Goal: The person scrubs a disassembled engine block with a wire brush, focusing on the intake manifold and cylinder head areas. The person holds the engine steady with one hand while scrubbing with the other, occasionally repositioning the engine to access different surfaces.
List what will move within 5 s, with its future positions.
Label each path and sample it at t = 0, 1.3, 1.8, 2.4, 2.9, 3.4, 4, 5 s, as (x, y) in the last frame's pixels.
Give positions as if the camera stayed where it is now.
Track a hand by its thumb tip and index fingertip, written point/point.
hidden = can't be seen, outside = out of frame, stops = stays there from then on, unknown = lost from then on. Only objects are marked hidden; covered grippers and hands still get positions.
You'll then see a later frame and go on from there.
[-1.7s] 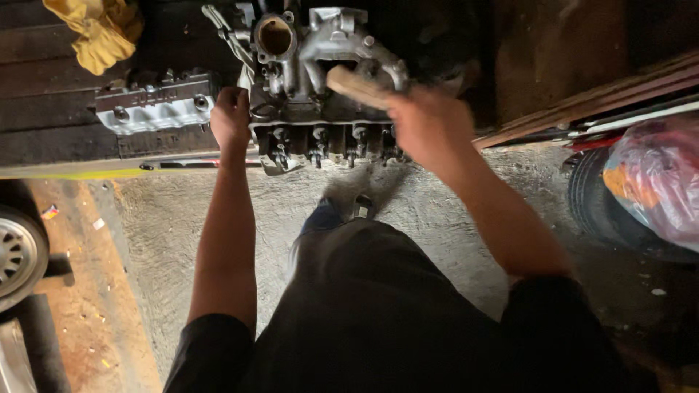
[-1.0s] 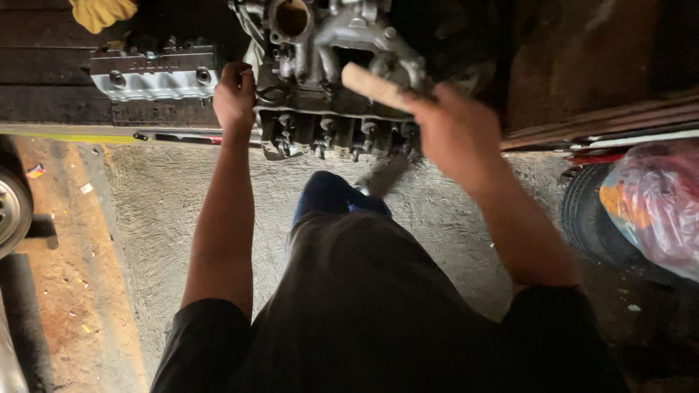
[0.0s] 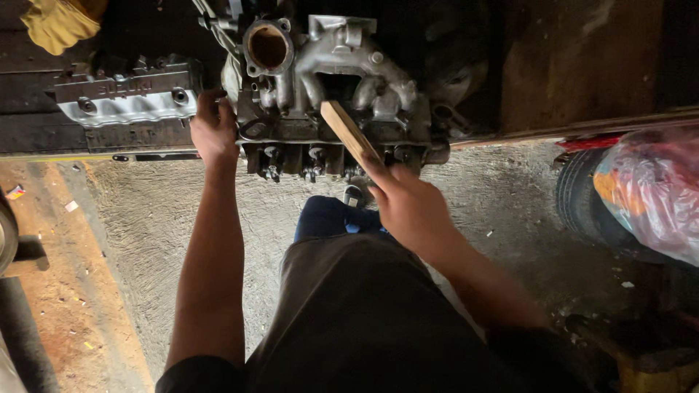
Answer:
wooden-handled wire brush: (352, 136) (355, 138) (429, 120) (420, 139) (409, 137) (414, 135) (410, 139) (455, 129)
left hand: (223, 100)/(222, 93) (225, 99)/(224, 93) (224, 98)/(223, 91) (225, 98)/(222, 89) (223, 96)/(222, 88) (224, 94)/(224, 87) (226, 95)/(224, 88) (221, 83)/(223, 80)
right hand: (369, 190)/(363, 153) (374, 181)/(368, 139) (459, 154)/(457, 123) (463, 149)/(436, 136) (445, 155)/(432, 130) (444, 157)/(446, 137) (438, 163)/(437, 140) (480, 153)/(486, 135)

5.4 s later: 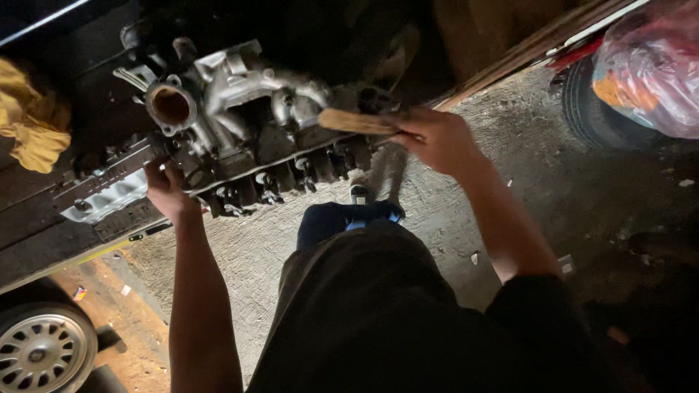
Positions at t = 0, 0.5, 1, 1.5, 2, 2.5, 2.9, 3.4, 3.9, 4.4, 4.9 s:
wooden-handled wire brush: (363, 123) (382, 91) (370, 44) (388, 106) (392, 120) (383, 108) (384, 36) (315, 16) (305, 8) outside outside
left hand: (167, 162)/(169, 158) (169, 169)/(171, 161) (171, 170)/(171, 163) (172, 166)/(173, 161) (175, 166)/(176, 157) (177, 165)/(178, 160) (179, 165)/(176, 161) (170, 156)/(170, 151) (175, 151)/(172, 145) (143, 88)/(113, 72) (162, 12)/outside
right hand: (395, 137)/(391, 118) (410, 113)/(411, 97) (393, 76)/(394, 59) (415, 124)/(415, 106) (416, 143)/(415, 121) (405, 134)/(407, 116) (405, 76)/(412, 48) (354, 30)/(346, 20) (349, 23)/(339, 9) outside outside

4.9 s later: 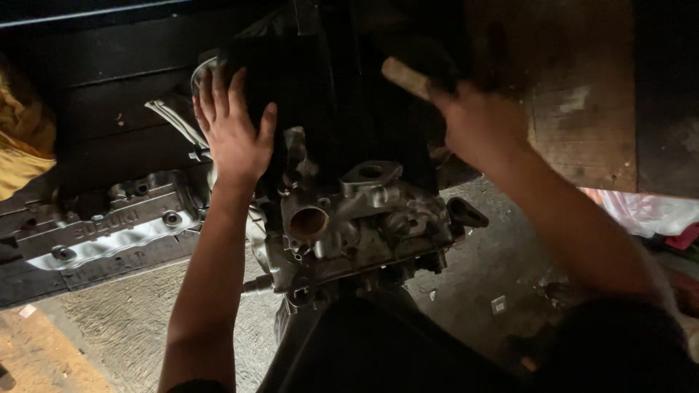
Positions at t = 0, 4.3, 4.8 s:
wooden-handled wire brush: (417, 84) (407, 108) (411, 88)
left hand: (274, 104)/(238, 69) (258, 80)/(234, 66) (260, 80)/(232, 69)
right hand: (453, 128)/(438, 91) (423, 85)/(417, 62) (435, 69)/(429, 49)

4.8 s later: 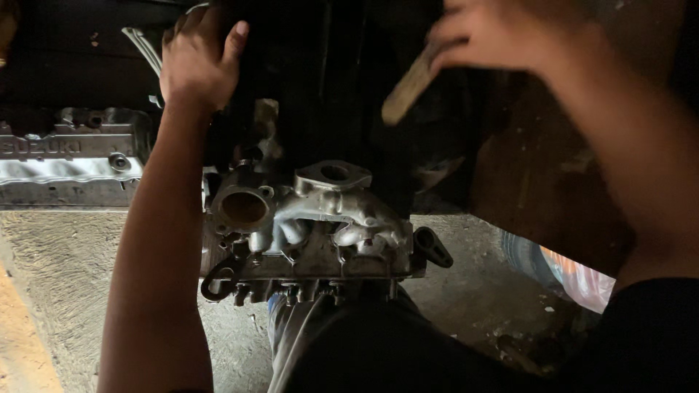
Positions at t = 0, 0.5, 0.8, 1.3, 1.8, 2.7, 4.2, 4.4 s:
wooden-handled wire brush: (413, 85) (418, 31) (410, 80) (398, 69) (406, 92) (424, 24) (306, 66) (309, 56)
left hand: (243, 25)/(218, 5) (243, 23)/(221, 6) (245, 24)/(221, 5) (245, 24)/(222, 4) (246, 25)/(223, 9) (247, 26)/(227, 12) (218, 24)/outside (215, 24)/outside
right hand: (442, 72)/(443, 48) (438, 39)/(441, 24) (442, 68)/(451, 41) (431, 65)/(444, 41) (437, 71)/(449, 47) (440, 21)/(454, 11) (315, 54)/(324, 18) (320, 43)/(327, 8)

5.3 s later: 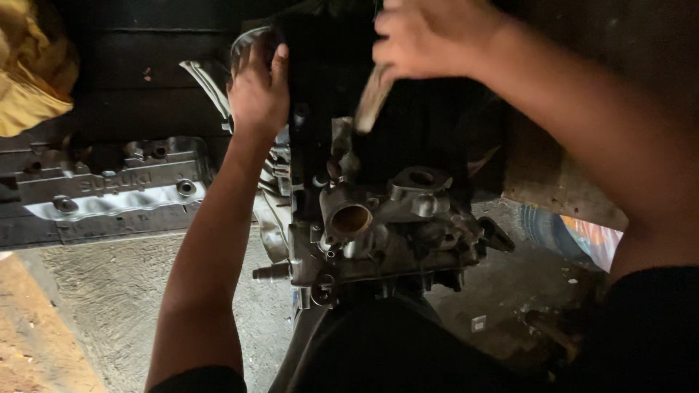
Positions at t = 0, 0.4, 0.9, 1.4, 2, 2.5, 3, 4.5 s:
wooden-handled wire brush: (377, 93) (395, 39) (376, 65) (356, 93) (374, 66) (347, 79) (349, 91) (375, 84)
right hand: (392, 67)/(393, 47) (417, 33)/(429, 5) (397, 60)/(417, 37) (383, 82)/(401, 61) (398, 65)/(427, 43) (369, 77)/(393, 59) (380, 86)/(402, 62) (397, 87)/(411, 62)

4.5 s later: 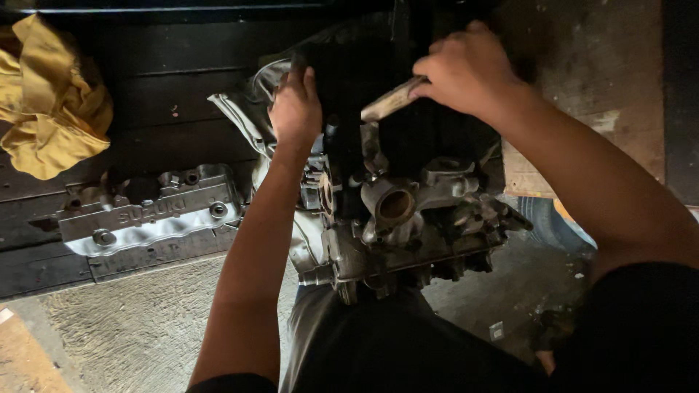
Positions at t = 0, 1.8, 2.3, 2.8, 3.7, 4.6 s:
wooden-handled wire brush: (398, 98) (361, 133) (366, 108) (363, 107) (358, 105) (383, 72)
right hand: (418, 98)/(428, 77) (370, 117)/(376, 89) (380, 84)/(380, 59) unknown

